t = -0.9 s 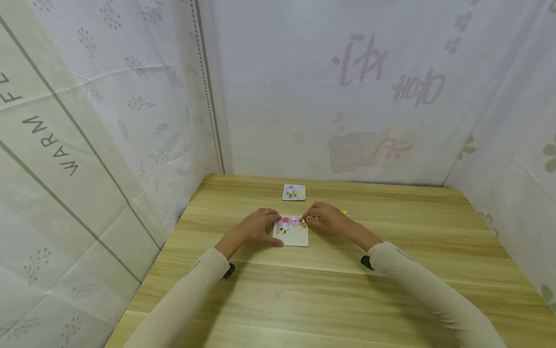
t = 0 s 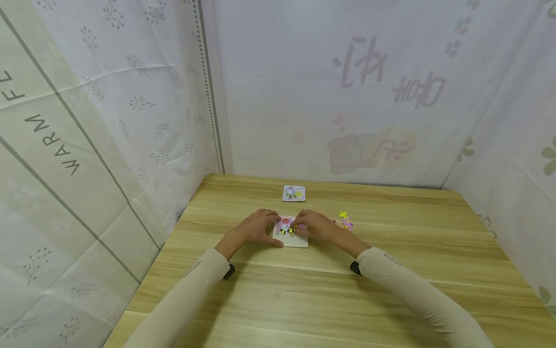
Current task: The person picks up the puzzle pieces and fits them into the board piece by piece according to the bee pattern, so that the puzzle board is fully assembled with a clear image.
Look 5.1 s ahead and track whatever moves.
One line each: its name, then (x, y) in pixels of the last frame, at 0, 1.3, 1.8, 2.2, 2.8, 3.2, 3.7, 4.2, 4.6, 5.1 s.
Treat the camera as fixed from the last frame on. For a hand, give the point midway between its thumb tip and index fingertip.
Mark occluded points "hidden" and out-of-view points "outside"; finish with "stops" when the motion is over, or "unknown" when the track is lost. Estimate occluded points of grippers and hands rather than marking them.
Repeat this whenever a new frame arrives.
right hand: (287, 232) (284, 233) (285, 233) (286, 232) (303, 221) (318, 215) (334, 214) stops

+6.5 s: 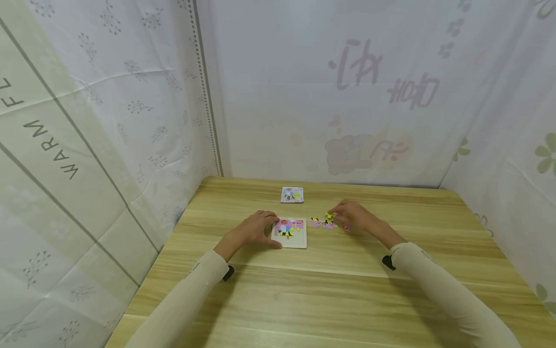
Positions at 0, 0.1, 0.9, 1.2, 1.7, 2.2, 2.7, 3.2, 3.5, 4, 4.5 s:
yellow bee face puzzle piece: (329, 216) (328, 216) (307, 226) (301, 229) (295, 231) stops
right hand: (327, 218) (325, 218) (304, 227) (298, 230) (293, 234) (292, 235) (293, 235) (300, 227) (309, 223) stops

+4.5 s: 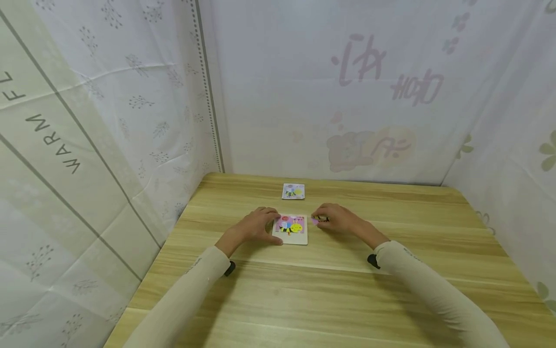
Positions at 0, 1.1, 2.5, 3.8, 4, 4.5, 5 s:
pink puzzle piece with bee tail: (316, 220) (302, 223) (282, 231) stops
right hand: (310, 222) (299, 227) (275, 238) (274, 238) (278, 236) (295, 229) (311, 225)

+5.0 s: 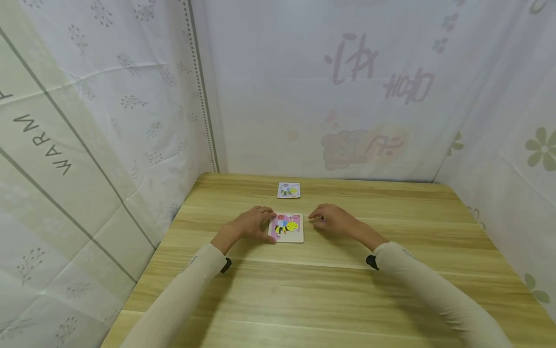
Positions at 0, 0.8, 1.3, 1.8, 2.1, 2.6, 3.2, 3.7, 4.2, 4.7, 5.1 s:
pink puzzle piece with bee belly stripes: (324, 220) (326, 221) (317, 223) (310, 224) (301, 228) (291, 231) (284, 234) stops
right hand: (307, 223) (320, 222) (311, 225) (304, 226) (295, 230) (285, 234) (279, 238) (277, 239) (277, 238) (289, 232) (309, 226)

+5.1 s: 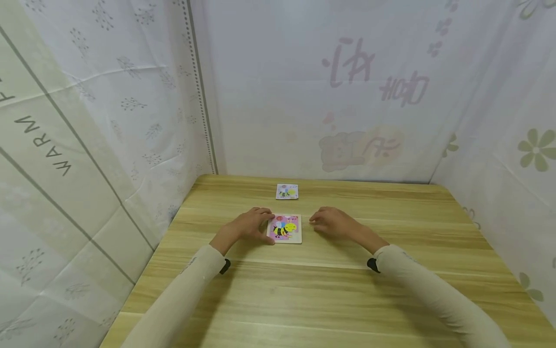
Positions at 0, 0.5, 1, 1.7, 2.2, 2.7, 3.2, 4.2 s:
pink puzzle piece with orange flower: (341, 221) (342, 221) (342, 221) (328, 222) (315, 227) (307, 229) (296, 235) (292, 236)
right hand: (307, 226) (327, 221) (335, 224) (320, 225) (309, 229) (300, 232) (290, 237) (287, 240)

